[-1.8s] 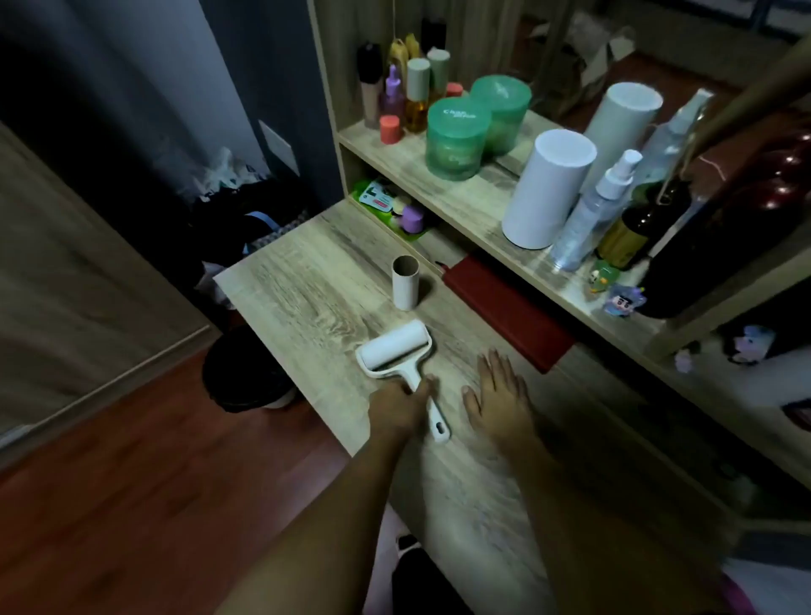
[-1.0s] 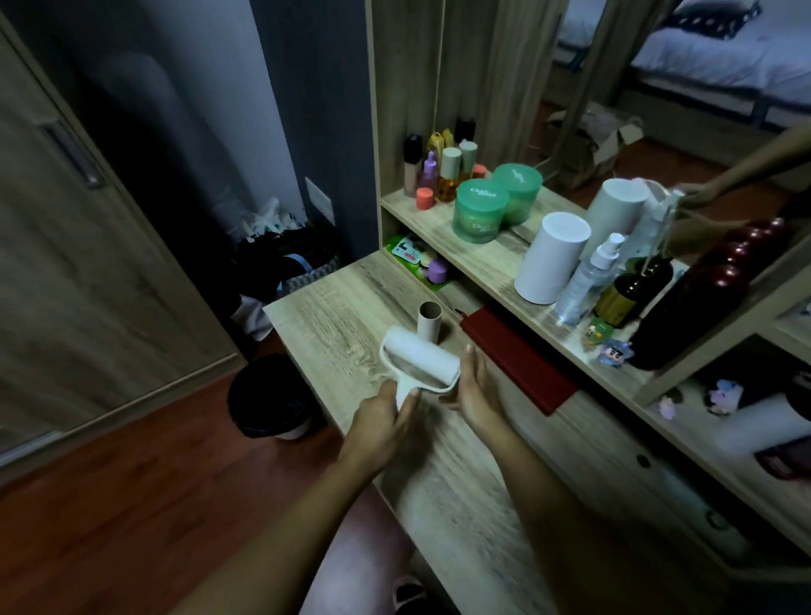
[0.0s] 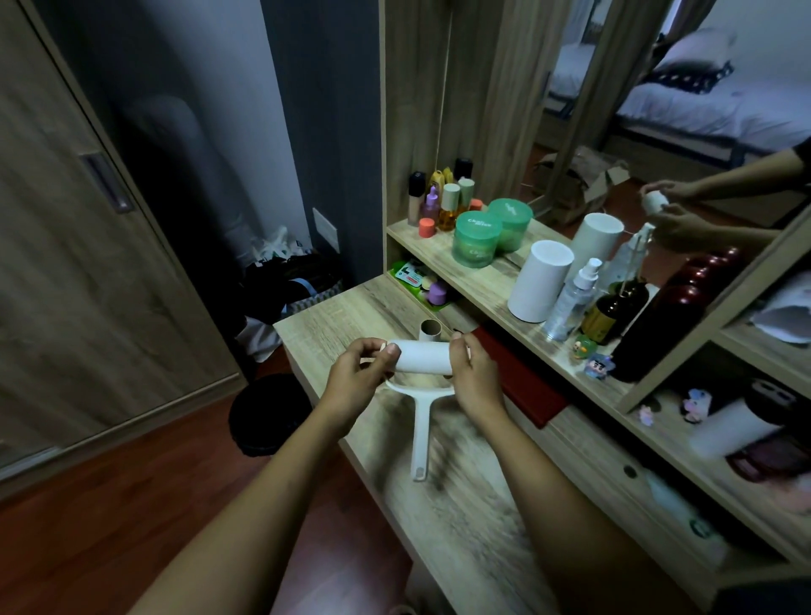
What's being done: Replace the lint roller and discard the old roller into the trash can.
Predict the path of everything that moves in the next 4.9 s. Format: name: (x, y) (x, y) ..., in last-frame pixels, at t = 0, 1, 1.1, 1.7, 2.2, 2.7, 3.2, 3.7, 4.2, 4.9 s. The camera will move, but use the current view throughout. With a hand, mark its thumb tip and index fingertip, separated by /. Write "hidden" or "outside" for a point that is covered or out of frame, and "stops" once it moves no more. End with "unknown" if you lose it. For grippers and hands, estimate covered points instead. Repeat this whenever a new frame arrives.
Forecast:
white lint roller handle: (423, 399) (415, 404) (415, 404) (429, 408) (467, 433) (473, 445) (472, 469) stops
white lint roll: (422, 358) (413, 355) (414, 356) (419, 359) (445, 392) (441, 405) (421, 411) (429, 402) (406, 401) (410, 390)
round white end cap: hidden hidden hidden hidden hidden (465, 395) (445, 402) (455, 394) (451, 387) (446, 407)
left hand: (393, 347)/(392, 350) (398, 347)/(393, 324) (397, 346)/(393, 323) (400, 353)/(396, 335) (419, 385)/(411, 376) (414, 403)/(420, 405) (397, 405)/(403, 412) (404, 396)/(407, 398) (385, 396)/(390, 392) (388, 382)/(391, 377)
right hand: (455, 337)/(447, 350) (448, 336)/(435, 345) (449, 337)/(435, 344) (459, 344)/(447, 353) (487, 376)/(471, 374) (483, 393)/(469, 392) (474, 415)/(475, 430) (455, 388)/(448, 381) (447, 385)/(449, 376) (458, 358)/(449, 370)

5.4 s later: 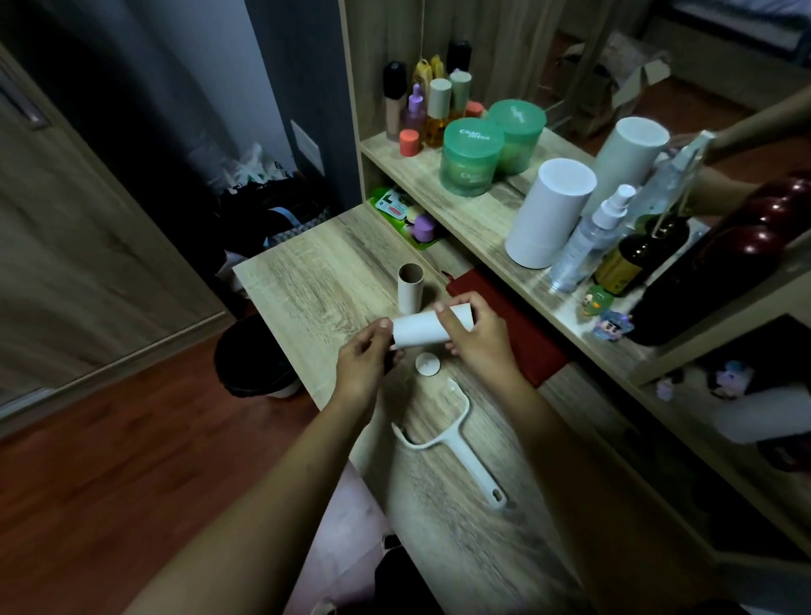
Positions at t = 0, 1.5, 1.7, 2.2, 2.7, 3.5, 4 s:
white lint roll: (431, 327) (222, 305) (203, 289) (245, 325) (278, 357) (275, 370) (275, 370)
round white end cap: (389, 335) (380, 389) (380, 389) hidden hidden hidden hidden
left hand: (386, 322)/(394, 319) (109, 362)/(84, 333) (101, 335)/(81, 319) (157, 325)/(144, 322) (219, 345)/(205, 342) (178, 309)/(163, 304) (93, 215)/(84, 200)
right hand: (438, 304)/(449, 313) (164, 303)/(183, 307) (151, 284)/(168, 285) (210, 308)/(216, 308) (250, 342)/(262, 342) (197, 297)/(224, 294) (109, 212)/(144, 190)

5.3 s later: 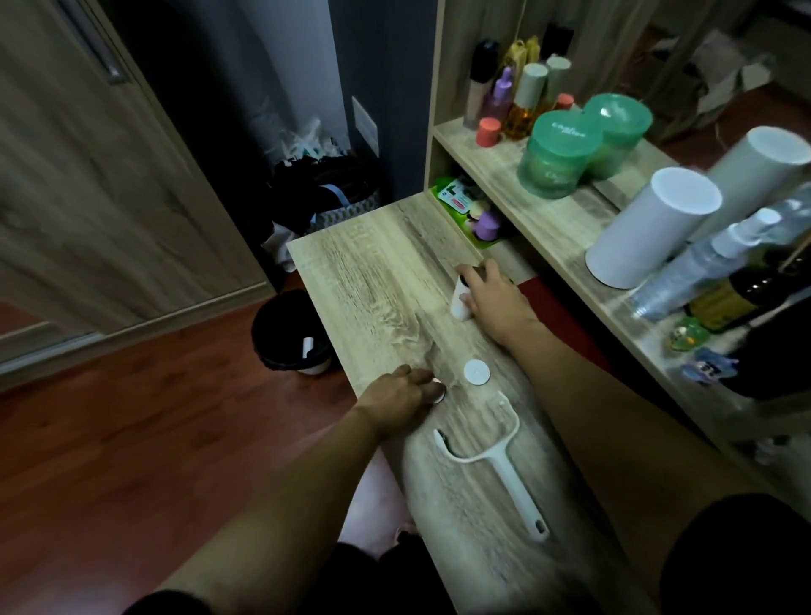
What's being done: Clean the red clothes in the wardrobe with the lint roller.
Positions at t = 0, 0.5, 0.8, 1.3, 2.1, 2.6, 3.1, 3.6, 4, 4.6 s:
white lint roll: (463, 298) (482, 274) (469, 276) (463, 272) (409, 284) (385, 276) (393, 295) (398, 291) (387, 290) (413, 283)
round white end cap: (476, 372) (476, 372) (476, 372) (476, 372) (476, 372) (461, 320) (448, 295) (448, 288) (437, 285) (439, 279)
round white end cap: (436, 391) (410, 316) (440, 287) (431, 284) (375, 301) (335, 288) (344, 292) hidden hidden hidden
left hand: (430, 403)/(443, 382) (416, 321)/(413, 311) (447, 297)/(435, 271) (439, 299)/(420, 268) (392, 302)/(373, 286) (345, 289)/(343, 283) (343, 286)/(357, 305) (351, 290)/(371, 313) (344, 290)/(341, 283) (391, 273)/(386, 286)
right hand: (464, 296)/(462, 268) (517, 250)/(504, 264) (508, 250)/(490, 259) (495, 247)/(480, 247) (463, 344)/(465, 317) (454, 329)/(458, 305) (441, 319)/(448, 271) (441, 304)/(444, 264) (432, 303)/(435, 266) (477, 338)/(482, 299)

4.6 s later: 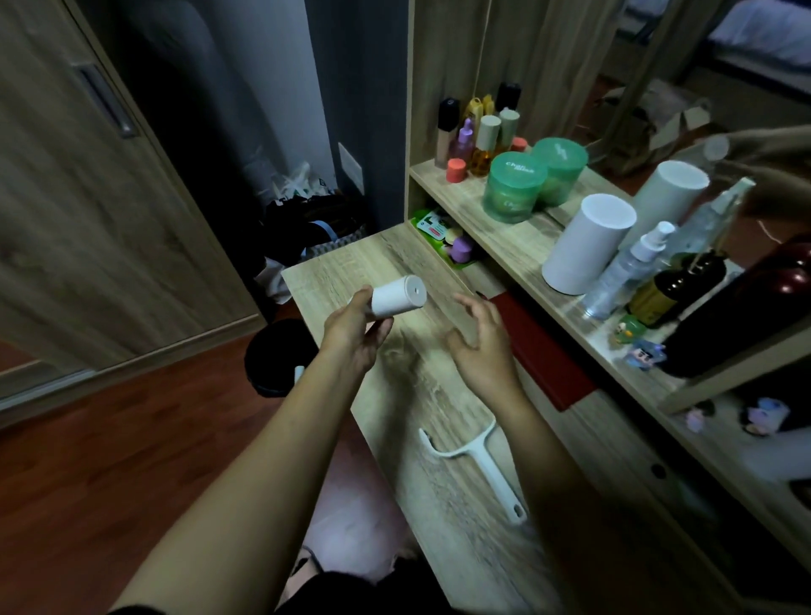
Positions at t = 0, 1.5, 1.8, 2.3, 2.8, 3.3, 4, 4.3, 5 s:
white lint roller handle: (476, 448) (447, 361) (449, 362) (441, 362) (435, 366) (440, 373) (446, 368) (445, 370) (439, 371)
white lint roll: (395, 297) (399, 345) (400, 345) (398, 333) (396, 331) (406, 340) (414, 338) (410, 339) (419, 331)
round white end cap: (416, 290) (394, 384) (395, 383) hidden hidden hidden hidden hidden hidden
left hand: (375, 287)/(372, 299) (392, 323)/(401, 307) (394, 322)/(403, 308) (421, 333)/(396, 301) (423, 339)/(399, 302) (431, 351)/(407, 315) (438, 348)/(414, 312) (432, 350)/(399, 325) (419, 342)/(407, 318)
right hand: (451, 339)/(453, 306) (438, 342)/(439, 361) (438, 343)/(438, 360) (436, 340)/(444, 367) (435, 339)/(445, 368) (441, 340)/(453, 371) (446, 334)/(443, 358) (449, 333)/(442, 365) (446, 337)/(434, 364)

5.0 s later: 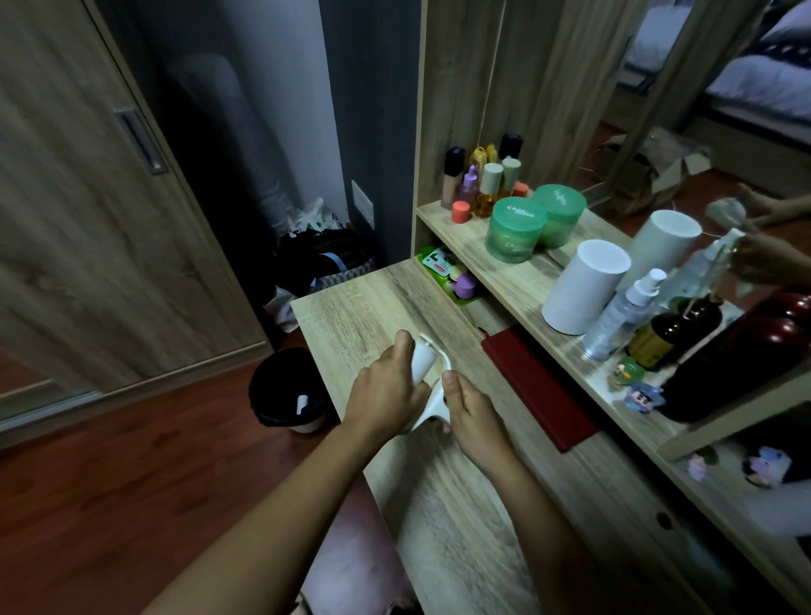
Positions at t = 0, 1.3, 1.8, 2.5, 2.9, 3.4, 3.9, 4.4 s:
white lint roller handle: (437, 406) (433, 403) (457, 371) (405, 354) (223, 313) (133, 265) (181, 155) (172, 138)
white lint roll: (419, 365) (417, 359) (438, 328) (375, 323) (190, 277) (110, 236) (168, 134) (160, 122)
wooden sliding wardrobe door: (112, 235) (112, 235) (112, 235) (112, 235) (112, 235) (112, 235) (112, 235) (1, 95)
left hand: (419, 376)/(408, 353) (427, 375)/(411, 342) (423, 359)/(429, 329) (304, 303)/(305, 301) (162, 300)/(170, 271) (48, 228)/(52, 212) (130, 163)/(137, 156) (130, 166)/(123, 169)
right hand: (445, 373)/(433, 399) (441, 374)/(427, 407) (471, 346)/(452, 386) (421, 328)/(397, 373) (229, 286)/(209, 326) (116, 270)/(122, 267) (169, 159)/(176, 165) (160, 142)/(164, 143)

